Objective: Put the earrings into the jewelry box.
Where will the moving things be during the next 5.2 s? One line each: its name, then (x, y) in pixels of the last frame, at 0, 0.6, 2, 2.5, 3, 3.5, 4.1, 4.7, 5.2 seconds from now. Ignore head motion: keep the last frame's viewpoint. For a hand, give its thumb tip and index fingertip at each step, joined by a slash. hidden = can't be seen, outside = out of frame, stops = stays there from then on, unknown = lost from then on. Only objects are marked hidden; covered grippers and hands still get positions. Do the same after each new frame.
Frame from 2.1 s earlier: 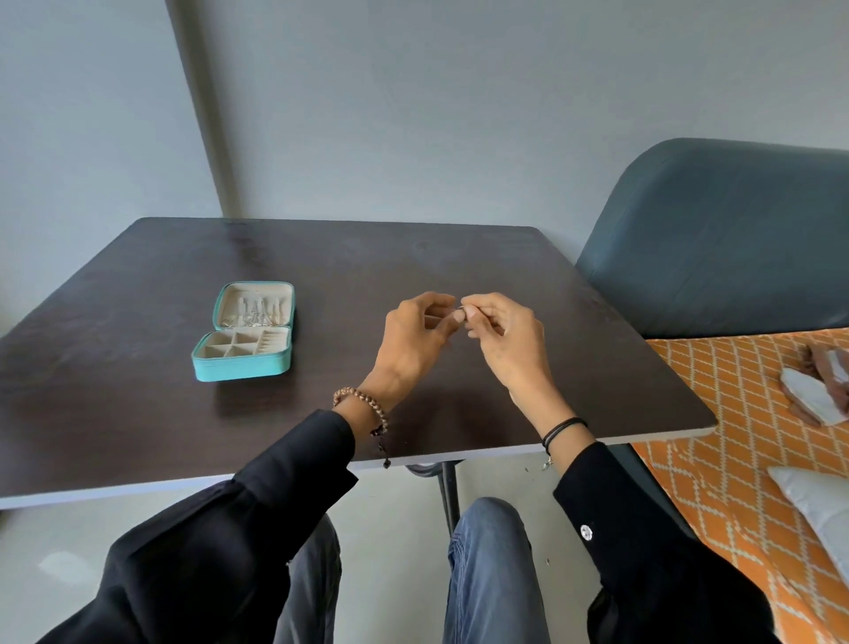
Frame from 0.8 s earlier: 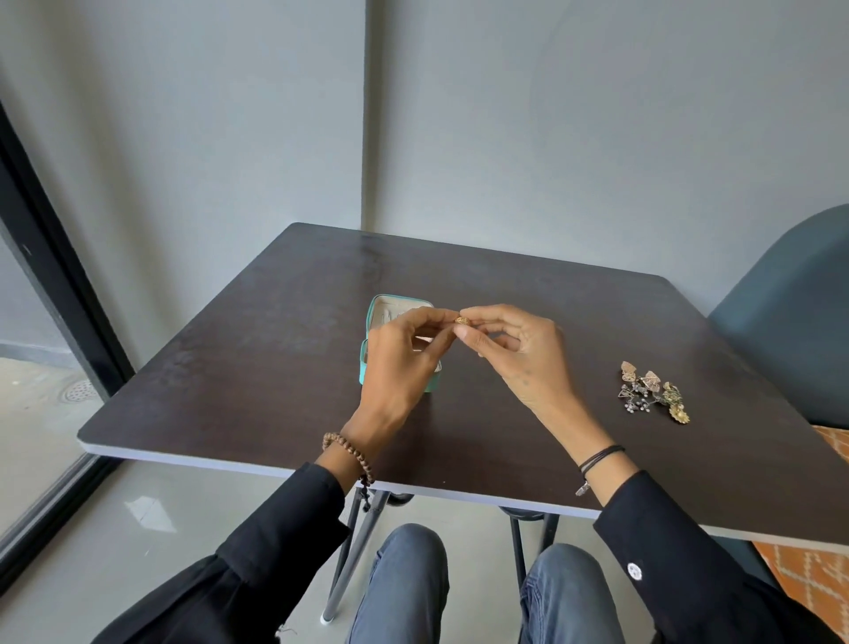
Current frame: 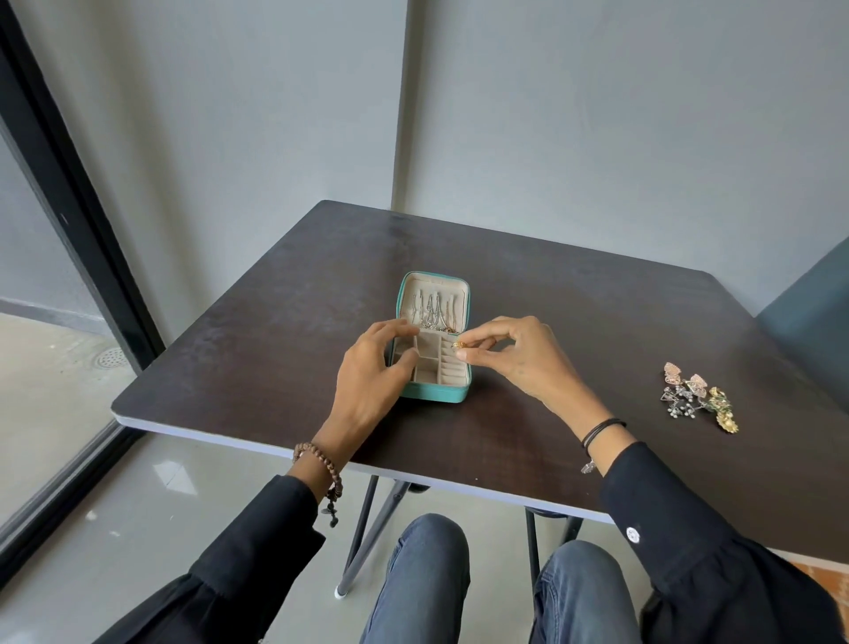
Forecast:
small gold ring: hidden hidden hidden hidden hidden (729, 394) (722, 397) (710, 381) (644, 367)
left hand: (410, 351)/(420, 330) (411, 352)/(419, 332) (551, 338)/(556, 334) (672, 415)/(674, 396) (683, 407)/(675, 376) (680, 409)/(696, 398) (676, 407)/(677, 392) (706, 379)/(706, 376) (642, 369)/(644, 362)
right hand: (458, 353)/(459, 342) (457, 354)/(448, 346) (574, 350)/(565, 347) (697, 403)/(698, 386) (707, 418)/(724, 387) (743, 413)/(743, 393) (716, 405)/(710, 402) (712, 386)/(715, 383) (651, 375)/(651, 364)

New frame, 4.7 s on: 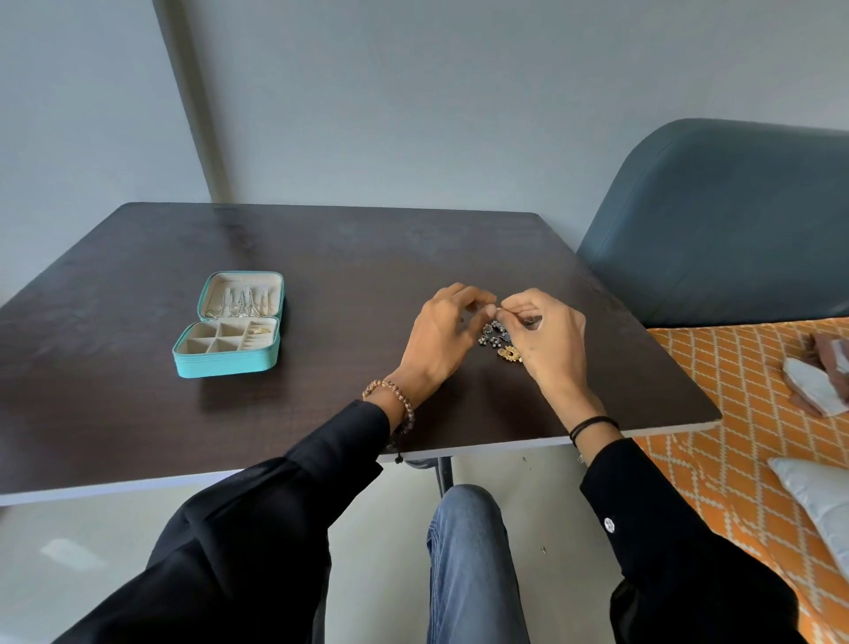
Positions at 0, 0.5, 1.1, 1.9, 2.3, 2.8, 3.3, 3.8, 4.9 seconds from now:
small gold ring: (497, 309) (426, 309) (351, 325) (288, 300) (259, 312) (256, 343) stops
left hand: (491, 309)/(494, 306) (424, 312)/(426, 305) (351, 332)/(355, 333) (283, 306)/(286, 302) (223, 324)/(226, 308) (224, 359)/(216, 336) (225, 360)/(216, 338) (219, 353)/(221, 339) (491, 339)/(485, 324)
right hand: (502, 314)/(503, 310) (433, 315)/(430, 306) (349, 336)/(360, 310) (284, 311)/(290, 289) (261, 317)/(260, 306) (259, 347)/(252, 337) (261, 352)/(255, 344) (268, 349)/(262, 343) (514, 321)/(509, 315)

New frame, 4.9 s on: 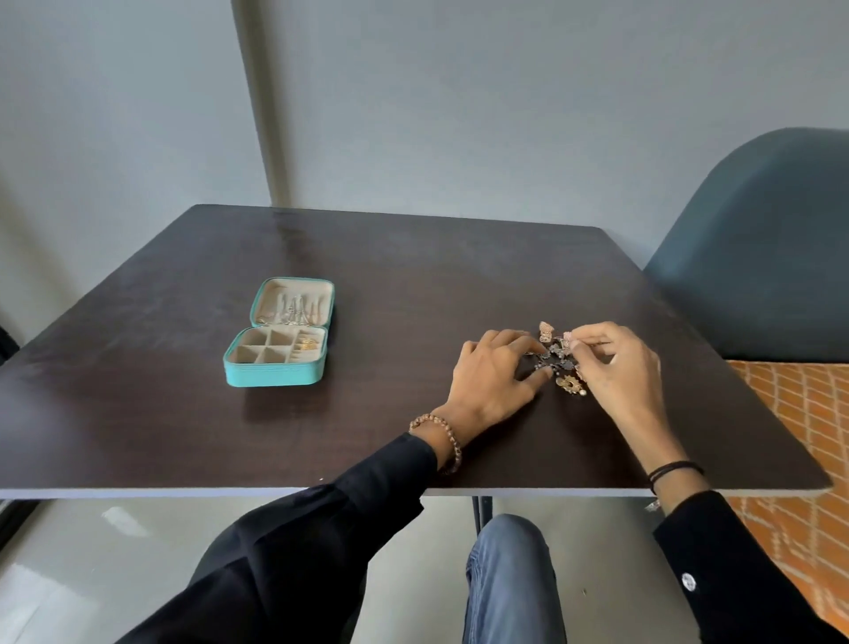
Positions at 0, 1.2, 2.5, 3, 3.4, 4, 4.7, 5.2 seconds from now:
small gold ring: hidden (553, 329) (319, 317) (319, 343) (311, 356) (311, 348) (308, 339) (308, 339)
left hand: (549, 365)/(542, 348) (539, 333)/(545, 310) (302, 335)/(293, 314) (254, 365)/(264, 347) (260, 377)/(263, 355) (257, 374)/(264, 357) (445, 348)/(454, 330) (566, 382)/(566, 358)
right hand: (576, 347)/(571, 339) (565, 327)/(557, 330) (315, 332)/(307, 318) (314, 353)/(309, 341) (308, 368)/(301, 360) (316, 365)/(310, 353) (463, 341)/(454, 336) (592, 365)/(591, 352)

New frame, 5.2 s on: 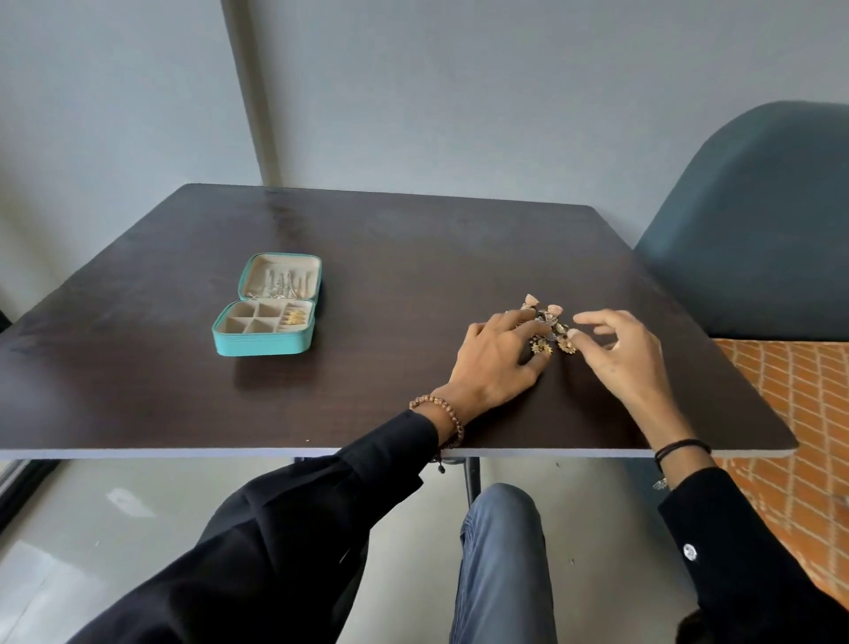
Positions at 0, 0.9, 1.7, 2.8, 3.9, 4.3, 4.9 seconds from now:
small gold ring: (561, 328) (565, 324) (490, 329) (298, 300) (295, 324) (285, 338) (285, 343)
left hand: (547, 351)/(548, 328) (544, 342)/(544, 325) (493, 329)/(489, 323) (294, 310)/(294, 302) (244, 346)/(249, 319) (247, 347)/(243, 319) (248, 347)/(242, 318)
right hand: (573, 336)/(573, 324) (569, 325)/(563, 325) (499, 323)/(489, 325) (290, 319)/(298, 288) (300, 330)/(295, 319) (292, 343)/(286, 331) (295, 341)/(285, 335)

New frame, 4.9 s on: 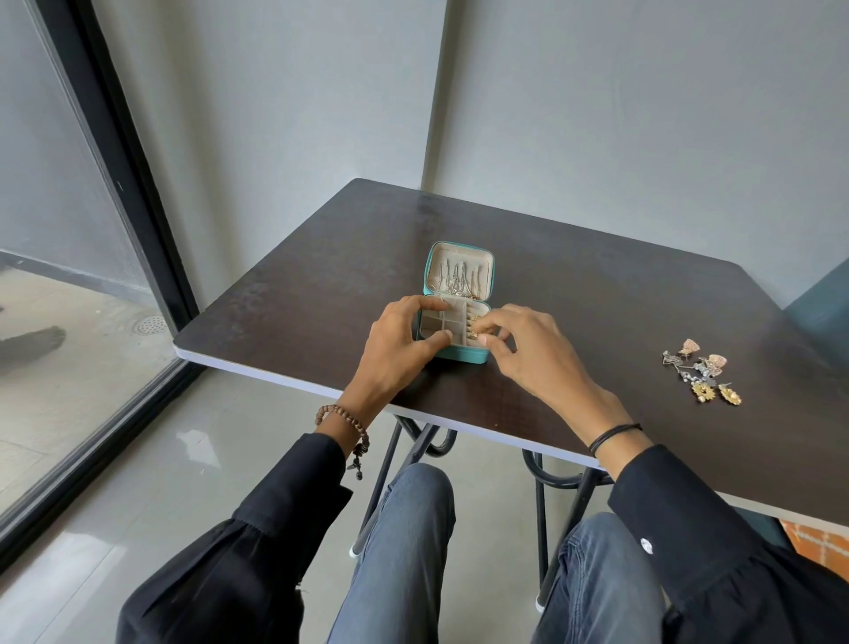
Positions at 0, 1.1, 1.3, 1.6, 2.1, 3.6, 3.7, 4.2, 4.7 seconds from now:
ornate gold earring: (703, 392) (703, 392) (703, 392) (703, 392) (703, 392) hidden hidden (679, 378) (602, 343)
ornate gold earring: (730, 394) (730, 394) (730, 394) (730, 394) (730, 394) (743, 390) (744, 389) (721, 379) (632, 353)
left hand: (450, 331)/(447, 305) (506, 306)/(518, 301) (564, 318)/(571, 314) (640, 355)/(648, 352) (709, 395)/(705, 382) (711, 394)/(702, 387) (696, 397)/(703, 393) (679, 367)/(685, 376) (601, 318)/(618, 329)
right hand: (485, 335)/(475, 328) (530, 327)/(522, 312) (577, 335)/(568, 319) (654, 362)/(653, 345) (726, 400)/(738, 387) (745, 392)/(748, 388) (743, 393)/(747, 383) (717, 382)/(716, 368) (659, 329)/(628, 339)

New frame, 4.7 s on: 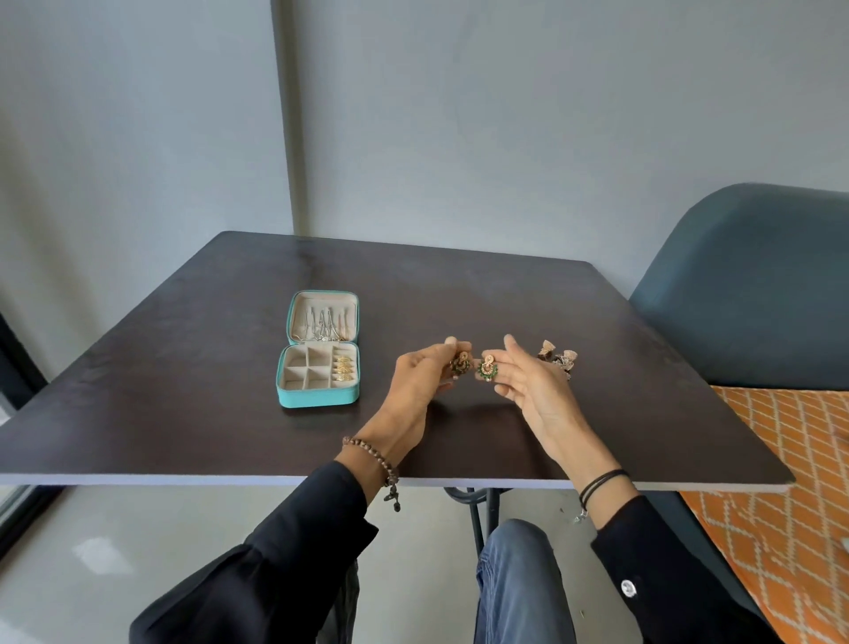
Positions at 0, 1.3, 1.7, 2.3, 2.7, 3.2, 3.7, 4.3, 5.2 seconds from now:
ornate gold earring: (460, 364) hidden hidden (416, 312) stops
ornate gold earring: (487, 368) (432, 306) stops
pink earring: (547, 348) (547, 348) (547, 348) (547, 348) (547, 348) (549, 348) (548, 340) (544, 341) (525, 337)
pink earring: (568, 359) (568, 359) (568, 359) (568, 359) (568, 359) (569, 357) (575, 353) (573, 359) (553, 349)
left hand: (452, 341)/(472, 348) (418, 297)/(420, 296) (411, 297)/(418, 302) (453, 323)/(467, 314) (522, 356)/(530, 348) (550, 349)/(545, 344) (549, 338)/(545, 340) (539, 334)/(543, 333) (532, 328)/(523, 346)
right hand: (503, 342)/(484, 355) (433, 300)/(434, 299) (442, 303)/(437, 302) (487, 322)/(486, 317) (566, 351)/(564, 345) (575, 364)/(560, 345) (577, 356)/(577, 346) (580, 359)/(573, 353) (560, 348)/(555, 345)

